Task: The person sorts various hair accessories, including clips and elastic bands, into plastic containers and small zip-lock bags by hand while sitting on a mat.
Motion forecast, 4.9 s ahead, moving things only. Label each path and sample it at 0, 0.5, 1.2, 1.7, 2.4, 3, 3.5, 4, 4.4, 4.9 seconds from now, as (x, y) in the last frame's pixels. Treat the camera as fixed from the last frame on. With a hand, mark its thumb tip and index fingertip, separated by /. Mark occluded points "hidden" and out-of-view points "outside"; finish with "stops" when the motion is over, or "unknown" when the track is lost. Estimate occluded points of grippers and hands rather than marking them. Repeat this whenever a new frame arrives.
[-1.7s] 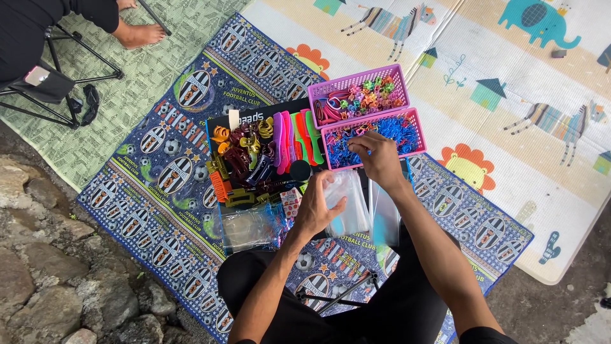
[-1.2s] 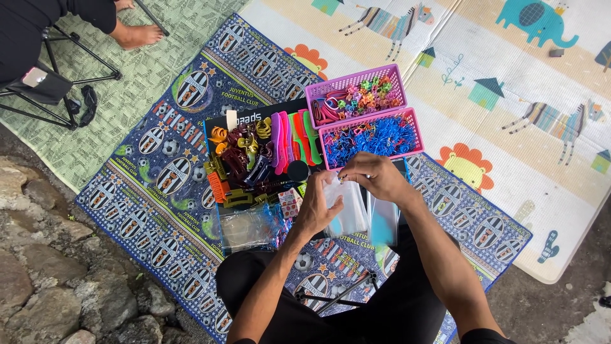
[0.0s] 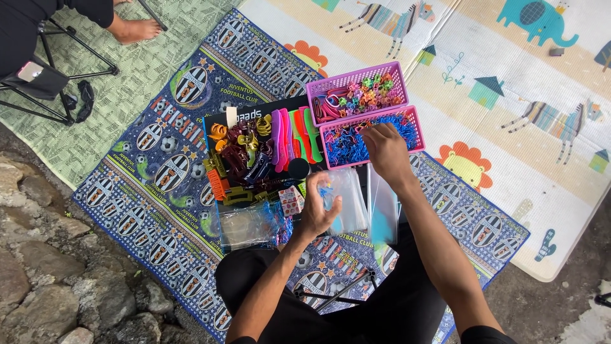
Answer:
small clear plastic bag: (328, 196) (336, 197) (336, 193) (336, 194) (334, 195) (335, 194) (336, 192) (336, 193) (342, 190) (338, 174)
pinch of small blue hair clips: (325, 192) (332, 192) hidden hidden hidden hidden hidden hidden (340, 199) (337, 182)
small pink hair clip: hidden hidden (351, 135) (343, 175) (334, 178) hidden hidden hidden (344, 203) (340, 182)
left hand: (339, 197)/(327, 175) (344, 204)/(336, 180) (345, 200)/(334, 175) (346, 200)/(334, 176) (345, 199)/(332, 173) (345, 200)/(333, 174) (345, 199)/(333, 174) (346, 199)/(333, 172) (336, 184)/(338, 182) (335, 183)/(334, 178)
right hand: (365, 134)/(360, 135) (350, 139)/(354, 135) (353, 135)/(350, 132) (339, 175)/(335, 173) (344, 178)/(335, 175) (343, 178)/(336, 176) (350, 166)/(343, 162) (338, 199)/(334, 183) (356, 170)/(348, 169) (344, 179)/(345, 174)

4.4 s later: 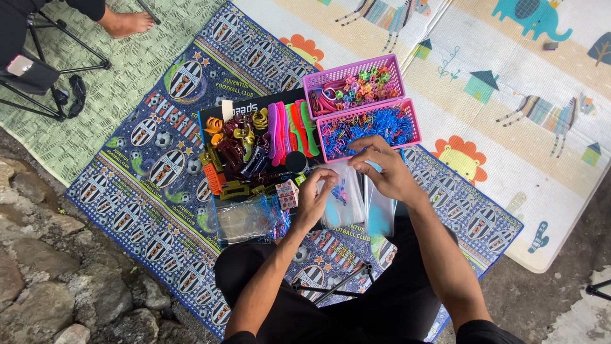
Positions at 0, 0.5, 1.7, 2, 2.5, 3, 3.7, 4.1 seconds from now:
small clear plastic bag: (340, 184) (336, 169) (333, 171) (334, 169) (333, 174) (333, 171) (333, 178) (334, 182)
pinch of small blue hair clips: (338, 194) (335, 177) (332, 181) (332, 182) (332, 182) (333, 183) stops
small pink hair clip: (342, 198) (338, 177) hidden hidden hidden hidden hidden (337, 187)
left hand: (334, 179)/(336, 177) (333, 178)/(332, 172) (323, 172)/(326, 176) (329, 176)/(323, 176) (328, 176)/(325, 177) (325, 174)/(323, 176) stops
right hand: (354, 165)/(346, 163) (342, 174)/(343, 169) (334, 173)/(334, 171) (330, 180)/(328, 173) (330, 180)/(330, 171) (335, 174)/(334, 172) stops

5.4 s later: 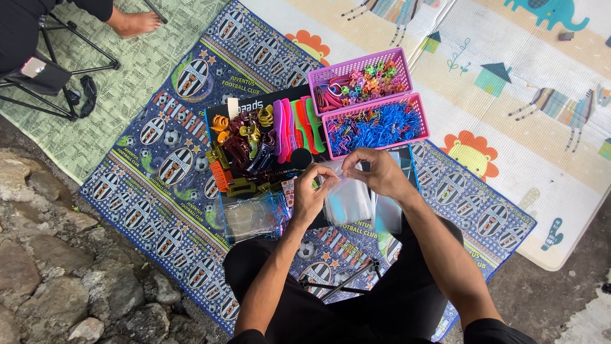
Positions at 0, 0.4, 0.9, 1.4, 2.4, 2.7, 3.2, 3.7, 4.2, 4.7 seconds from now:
small clear plastic bag: (339, 175) (321, 172) (289, 200) (259, 208) (265, 209) (259, 212) (255, 211) (252, 212) (264, 210) (270, 209)
pile of clear bags filled with blue clips: (256, 216) (256, 216) (256, 216) (256, 216) (256, 216) (256, 216) (256, 216) (256, 216) (262, 212) (271, 209)
pinch of small blue hair clips: hidden hidden (309, 203) (277, 201) hidden hidden (269, 208) (266, 210) hidden hidden
left hand: (338, 178)/(333, 176) (321, 181)/(323, 180) (269, 195)/(269, 191) (245, 206)/(247, 201) (255, 206)/(256, 206) (242, 212)/(242, 215) (241, 210)/(239, 219) (238, 206)/(214, 209) (269, 207)/(266, 218) (278, 204)/(273, 216)
right hand: (341, 174)/(340, 169) (328, 183)/(326, 180) (310, 189)/(305, 186) (318, 207)/(316, 212) (313, 207)/(306, 199) (312, 209)/(306, 202) (308, 211)/(304, 206) (310, 211)/(307, 208) (310, 212)/(309, 208) (325, 195)/(327, 200)

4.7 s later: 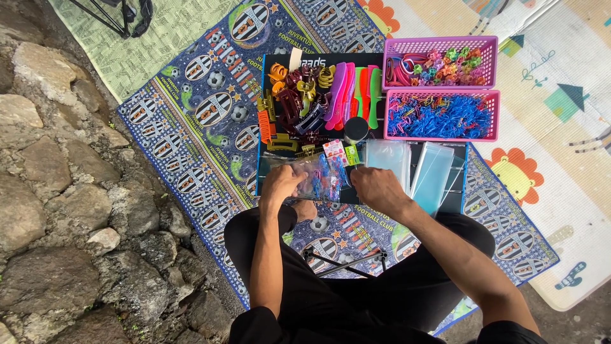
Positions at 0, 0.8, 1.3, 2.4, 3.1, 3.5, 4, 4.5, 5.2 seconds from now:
small clear plastic bag: hidden (429, 183) (410, 175) (362, 170) (312, 165) (312, 166) (314, 162) stops
red and white patterned packet: (335, 153) (335, 153) (335, 153) (335, 153) (333, 145) (332, 140) (336, 136) stops
left hand: (306, 174)/(298, 186) (284, 154)/(282, 161) (287, 164)/(283, 169) (353, 175)/(350, 153) (298, 156)/(292, 145) (301, 161)/(294, 150) (307, 163)/(299, 151) stops
right hand: (358, 179)/(358, 184) (395, 168)/(412, 156) (400, 167)/(408, 159) (383, 184)/(375, 159) (340, 148)/(354, 149) (331, 145)/(353, 151) (330, 145)/(350, 144) (325, 143)/(347, 139) (333, 148)/(348, 136)

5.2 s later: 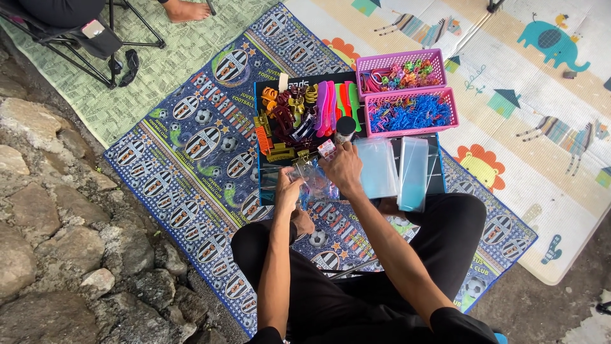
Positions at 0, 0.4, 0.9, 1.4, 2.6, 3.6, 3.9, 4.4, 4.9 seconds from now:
small clear plastic bag: (309, 179) (310, 178) (310, 169) (312, 161) (293, 167) (285, 169) (317, 166) (344, 145) (345, 151)
pile of clear bags filled with blue clips: (305, 187) (305, 187) (305, 187) (305, 187) (305, 187) (333, 169) (333, 173) (297, 174) (297, 174)
red and white patterned packet: (327, 149) (335, 150) (367, 194) hidden hidden hidden hidden hidden hidden
left hand: (304, 180)/(293, 171) (304, 179)/(291, 170) (303, 168)/(293, 158) (306, 156)/(297, 149) (280, 165)/(272, 156) (280, 168)/(271, 162) (304, 160)/(302, 159) (326, 134)/(327, 132) (334, 144)/(319, 140)
right hand: (323, 163)/(334, 152) (330, 159)/(340, 152) (356, 196)/(360, 199) (342, 200)/(344, 196) (318, 207)/(315, 196) (312, 203)/(314, 183) (341, 180)/(343, 158) (362, 137)/(362, 128) (357, 143)/(363, 144)

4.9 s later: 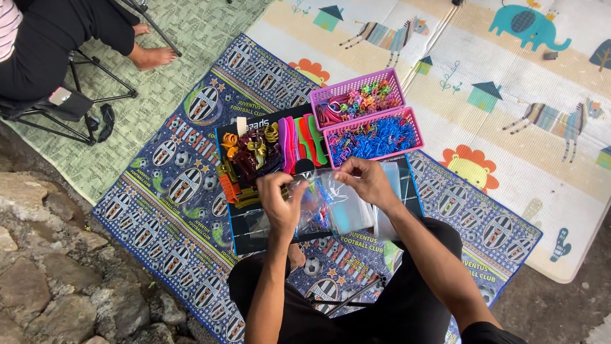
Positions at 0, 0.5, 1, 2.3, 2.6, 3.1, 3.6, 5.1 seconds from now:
small clear plastic bag: (321, 188) (324, 186) (323, 185) (331, 199) (319, 186) (339, 205) stops
left hand: (308, 183)/(293, 181) (336, 198)/(321, 188) (336, 195)/(325, 191) (322, 191)/(322, 200) (332, 194)/(332, 202) (355, 219)/(339, 183) (339, 207)/(339, 187) (348, 210)/(335, 189)
right hand: (332, 178)/(339, 178) (325, 190)/(334, 189) (328, 189)/(327, 189) (337, 187)/(337, 186) (343, 187)/(329, 188) (346, 196)/(333, 201) (338, 210)/(327, 198) (357, 150)/(356, 153)

